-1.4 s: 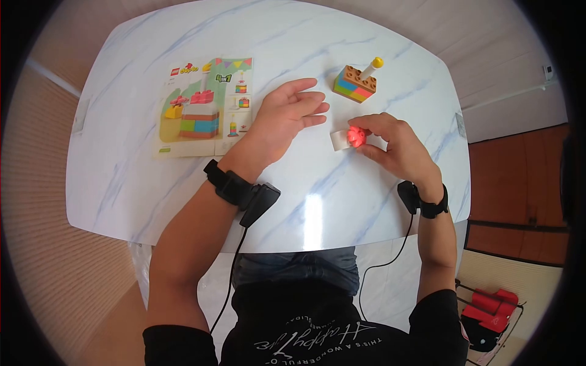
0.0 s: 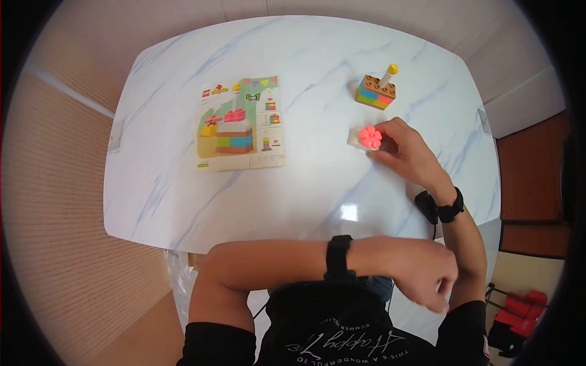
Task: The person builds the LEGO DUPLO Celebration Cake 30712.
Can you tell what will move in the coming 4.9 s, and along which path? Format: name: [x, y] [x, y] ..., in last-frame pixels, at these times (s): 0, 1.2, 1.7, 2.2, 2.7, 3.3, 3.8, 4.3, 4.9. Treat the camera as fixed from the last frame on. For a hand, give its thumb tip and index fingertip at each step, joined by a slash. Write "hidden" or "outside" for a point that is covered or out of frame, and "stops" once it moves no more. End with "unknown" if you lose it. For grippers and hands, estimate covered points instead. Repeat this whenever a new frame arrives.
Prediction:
pink flower piece: [370, 137] [334, 118] [330, 110] [328, 110] [326, 109] [334, 114] [370, 128] [428, 89] [398, 87]
white curved brick: [359, 141] [324, 123] [322, 118] [323, 119] [318, 117] [325, 124] [357, 131] [352, 127] [352, 126]
left hand: [439, 306]/[430, 293] [412, 330]/[421, 309] [412, 329]/[422, 306] [401, 335]/[399, 314] [411, 326]/[424, 302] [365, 170]/[355, 156] [349, 114]/[358, 121] [347, 107]/[358, 117] [344, 106]/[358, 117]
right hand: [376, 153]/[375, 132] [337, 139]/[345, 119] [332, 136]/[347, 110] [333, 148]/[352, 114] [317, 127]/[335, 104] [335, 136]/[341, 121] [369, 139]/[372, 125] [414, 81]/[405, 70] [377, 84]/[387, 72]

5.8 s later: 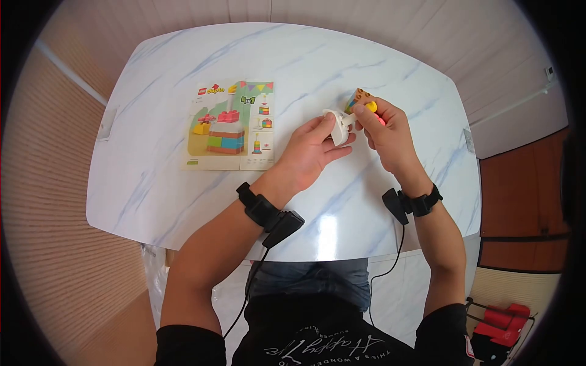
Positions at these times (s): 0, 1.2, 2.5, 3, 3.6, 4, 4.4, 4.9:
pink flower piece: [381, 121] [327, 106] hidden hidden [369, 100] [361, 106] stops
white curved brick: [338, 127] [302, 112] [307, 122] stops
white candle with yellow flame: [361, 113] [313, 104] [314, 110] stops
multicolored brick cake stack: [358, 101] [358, 101] [358, 101] [358, 101] [358, 111] [352, 114] [354, 118] [352, 119]
left hand: [327, 109]/[346, 116] [361, 146]/[365, 150] [359, 148]/[363, 152] [359, 149]/[363, 151] [362, 157]/[367, 158] [368, 169]/[371, 170] [366, 167]/[370, 166] [374, 200]/[378, 192]
right hand: [358, 104]/[352, 112] [310, 107]/[312, 106] [357, 87]/[357, 87] [352, 99]/[351, 81] [358, 113]/[361, 82] [349, 120]/[362, 84] [352, 139]/[374, 90] [375, 165]/[379, 129]

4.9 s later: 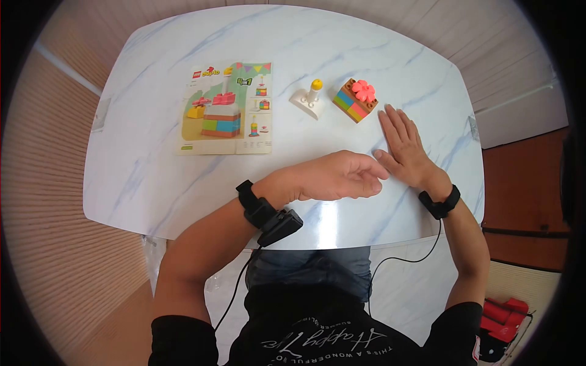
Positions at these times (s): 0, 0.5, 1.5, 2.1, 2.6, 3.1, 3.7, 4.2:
pink flower piece: [363, 91] [363, 91] [363, 91] [385, 112] [407, 100] [334, 88] [348, 85] [421, 109]
white candle with yellow flame: [314, 91] [314, 91] [314, 91] [314, 91] [314, 91] [315, 90] [331, 80] [402, 104]
multicolored brick cake stack: [355, 101] [355, 101] [355, 101] [366, 129] [372, 146] [377, 184] [377, 172] [362, 134]
right hand: [379, 150]/[384, 113] [379, 150]/[384, 112] [363, 120]/[382, 72] [374, 129]/[371, 107] [401, 80]/[389, 81] [314, 99]/[306, 74] [320, 88]/[321, 81] [391, 102]/[392, 110]

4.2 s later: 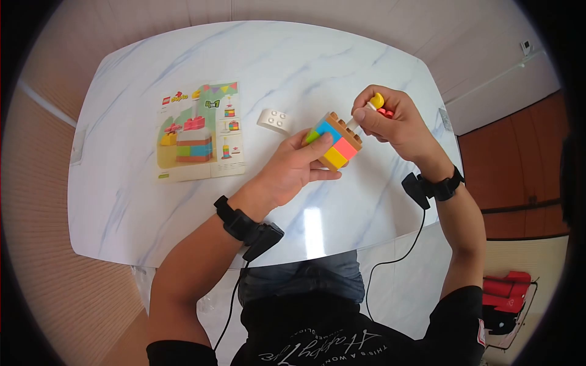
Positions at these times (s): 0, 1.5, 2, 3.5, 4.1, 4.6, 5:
pink flower piece: [386, 113] [284, 110] [277, 117] stops
white candle with yellow flame: [367, 110] [397, 229] [394, 228] [358, 91] [337, 99] [337, 99] [333, 90]
multicolored brick cake stack: [332, 143] [354, 220] [351, 219] [333, 116] [326, 116] [324, 115] [322, 107]
left hand: [325, 130]/[336, 133] [352, 228]/[359, 217] [352, 227]/[353, 219] [328, 133]/[336, 138] [348, 163]/[353, 163] stops
right hand: [356, 110]/[357, 117] [284, 117]/[260, 93] [279, 124]/[254, 101] [337, 121]/[335, 107] [327, 125]/[333, 110] [327, 127]/[327, 109] [323, 120]/[326, 103]

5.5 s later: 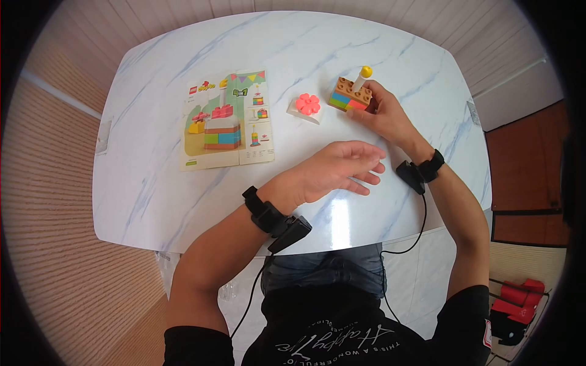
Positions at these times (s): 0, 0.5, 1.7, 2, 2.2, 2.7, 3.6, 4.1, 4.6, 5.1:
white candle with yellow flame: [362, 79] [362, 80] [355, 79] [354, 78] [354, 77] [354, 77] [354, 77] [363, 80] [367, 89] [333, 94]
multicolored brick cake stack: [351, 97] [351, 97] [346, 97] [345, 97] [343, 97] [343, 97] [343, 97] [356, 101] [356, 146] [380, 188]
left hand: [375, 151]/[382, 154] [351, 132]/[327, 119] [351, 134]/[347, 127] [355, 135]/[359, 132] [360, 137]/[363, 136] [370, 152]/[372, 147] [370, 154]/[372, 147] [363, 138]/[364, 136] [351, 122]/[358, 126] [382, 162]/[387, 165]
right hand: [351, 107]/[353, 91] [352, 109]/[354, 97] [348, 111]/[349, 96] [347, 113]/[348, 91] [355, 115]/[356, 88] [375, 132]/[369, 111] [347, 72]/[353, 47] [362, 46]/[352, 43] [364, 51]/[350, 48] [312, 107]/[299, 77]

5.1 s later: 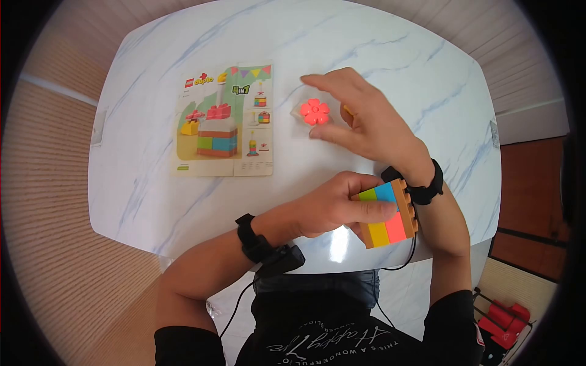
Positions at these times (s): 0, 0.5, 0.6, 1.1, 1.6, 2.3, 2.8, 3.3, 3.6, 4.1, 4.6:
pink flower piece: [314, 112] [320, 124] [321, 123] [366, 92] [352, 93] [409, 159] [420, 207] [417, 202] stops
white candle with yellow flame: [349, 110] hidden hidden hidden hidden [397, 107] [348, 108] [337, 89] [324, 94] [320, 101] [326, 99]
multicolored brick cake stack: [385, 214] [384, 209] [383, 205] [336, 132] [338, 133] [385, 178] [397, 207] [397, 203] stops
left hand: [394, 205]/[399, 201] [396, 206]/[397, 197] [394, 204]/[396, 193] [330, 110]/[353, 111] [334, 113]/[351, 110] [385, 166]/[388, 165] [395, 215]/[398, 206] [394, 212]/[394, 204] stops
right hand: [321, 121]/[310, 82] [331, 128]/[310, 115] [332, 126]/[313, 114] [371, 77]/[343, 70] [364, 96]/[341, 79] [398, 88]/[369, 60] [341, 71]/[330, 63] [330, 91]/[318, 58] [327, 98]/[315, 62] [323, 104]/[310, 78] [326, 96]/[313, 77]

